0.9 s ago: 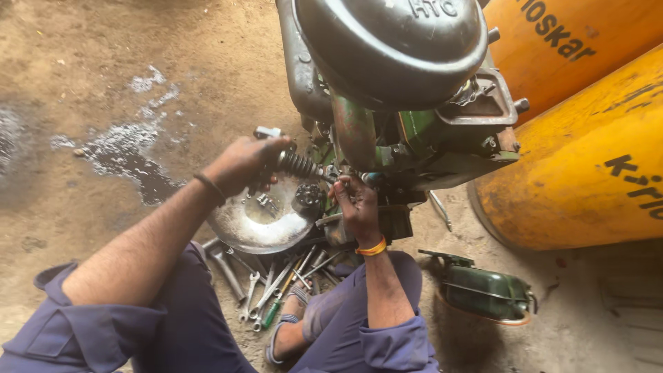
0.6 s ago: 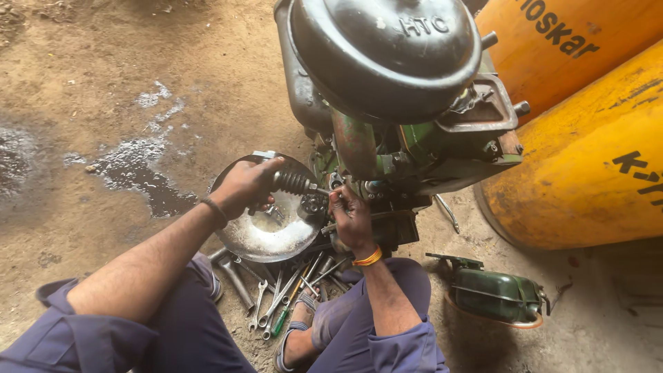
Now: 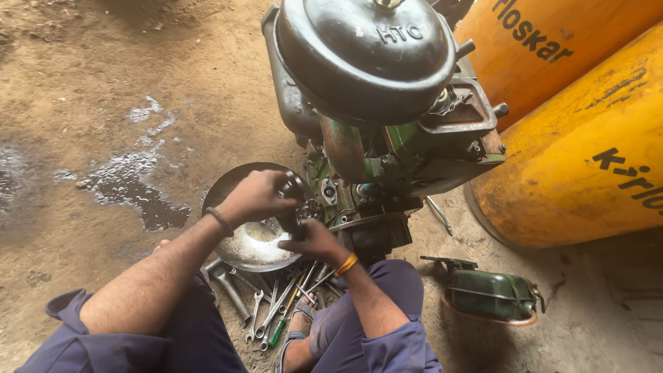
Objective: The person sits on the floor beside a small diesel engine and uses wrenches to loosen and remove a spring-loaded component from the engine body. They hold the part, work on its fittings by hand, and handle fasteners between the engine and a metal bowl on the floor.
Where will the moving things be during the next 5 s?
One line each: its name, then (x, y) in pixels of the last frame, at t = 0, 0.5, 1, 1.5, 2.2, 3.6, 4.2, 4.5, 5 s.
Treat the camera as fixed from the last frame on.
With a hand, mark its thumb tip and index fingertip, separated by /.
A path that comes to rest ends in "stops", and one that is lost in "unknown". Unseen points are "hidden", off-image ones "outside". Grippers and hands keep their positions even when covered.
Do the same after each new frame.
metal coil-spring component with flange: (290, 206) (296, 200) (295, 206) (298, 205) (292, 207) (320, 213) (323, 213) (323, 216) (327, 217)
left hand: (294, 203)/(290, 189) (300, 184)/(293, 187) (292, 185)/(284, 193) (298, 185)/(282, 199) (298, 194)/(285, 190) (316, 198)/(307, 181) (310, 187)/(299, 206) (307, 194)/(299, 214) (311, 204)/(294, 223)
right hand: (279, 248)/(295, 247) (294, 216)/(293, 218) (333, 189)/(310, 198) (343, 188)/(320, 196) (307, 206)/(294, 230) (296, 225)/(303, 215) (294, 220)/(301, 208) (294, 229)/(299, 214) (299, 230)/(298, 219)

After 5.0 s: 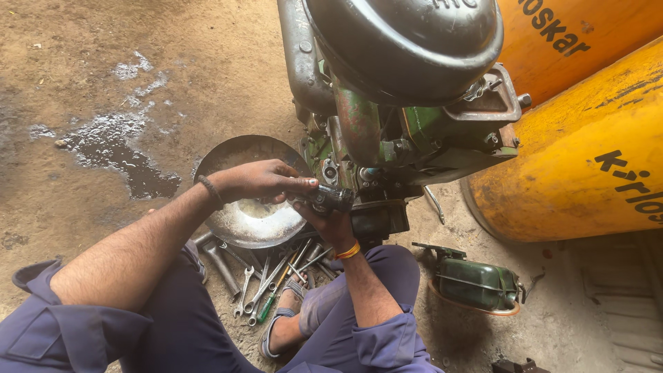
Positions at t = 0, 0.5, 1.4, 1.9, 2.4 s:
metal coil-spring component with flange: (328, 199) (326, 188) (294, 201) (290, 187) (278, 154)
left hand: (314, 185)/(293, 203) (313, 173)/(296, 199) (306, 192)/(283, 201) (296, 168)/(277, 178) (261, 117)/(258, 146)
right hand: (297, 211)/(297, 199) (301, 203)/(303, 195) (277, 222)/(283, 222) (299, 192)/(284, 193) (363, 170)/(344, 170)

